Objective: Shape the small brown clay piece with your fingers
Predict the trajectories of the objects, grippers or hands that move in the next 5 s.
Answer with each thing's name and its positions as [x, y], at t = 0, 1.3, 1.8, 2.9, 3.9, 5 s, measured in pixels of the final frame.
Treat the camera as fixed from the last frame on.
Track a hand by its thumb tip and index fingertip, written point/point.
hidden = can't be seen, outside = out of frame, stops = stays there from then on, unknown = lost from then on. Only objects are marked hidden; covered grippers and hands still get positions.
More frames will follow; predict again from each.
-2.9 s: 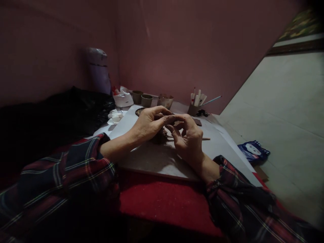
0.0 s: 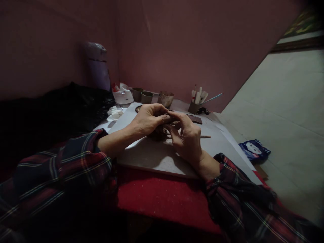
left hand: [180, 119]/[172, 116] [169, 115]/[171, 118] [170, 115]/[171, 119] [179, 116]/[172, 118] [173, 120]/[172, 119] [169, 121]/[170, 120]

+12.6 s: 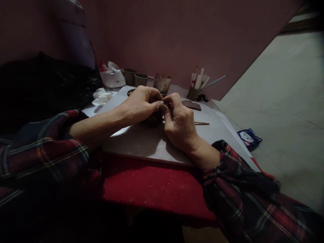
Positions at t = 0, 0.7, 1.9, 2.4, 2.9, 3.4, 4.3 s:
left hand: [164, 107]/[164, 108] [165, 107]/[165, 108] [166, 98]/[167, 99] [181, 95]/[171, 103] [172, 105]/[171, 99] [170, 96]/[167, 97] [172, 96]/[167, 100]
right hand: [162, 106]/[162, 106] [163, 106]/[161, 106] [161, 104]/[162, 100] [166, 103]/[165, 100] [173, 98]/[167, 98] [163, 105]/[164, 95] [166, 105]/[166, 103]

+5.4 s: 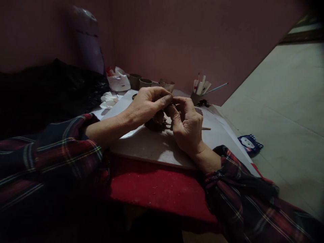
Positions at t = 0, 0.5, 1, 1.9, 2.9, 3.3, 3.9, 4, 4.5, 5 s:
small brown clay piece: [170, 105] [170, 108] [170, 104] [170, 104] [174, 111] stops
left hand: [177, 97]/[174, 101] [177, 101]/[174, 103] [180, 85]/[176, 104] [179, 85]/[178, 102] [179, 104]/[176, 109] [182, 104]/[175, 109] [184, 104]/[175, 109] [184, 104]/[175, 110] [178, 105]/[175, 110] [182, 105]/[175, 110]
right hand: [169, 107]/[171, 101] [169, 111]/[168, 108] [171, 109]/[169, 105] [172, 108]/[169, 105] [168, 112]/[169, 115] [167, 113]/[168, 115] [167, 113]/[169, 115] stops

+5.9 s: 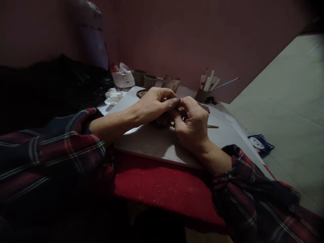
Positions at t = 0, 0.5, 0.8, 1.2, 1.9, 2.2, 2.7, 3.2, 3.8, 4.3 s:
left hand: [186, 100]/[181, 106] [180, 100]/[180, 106] stops

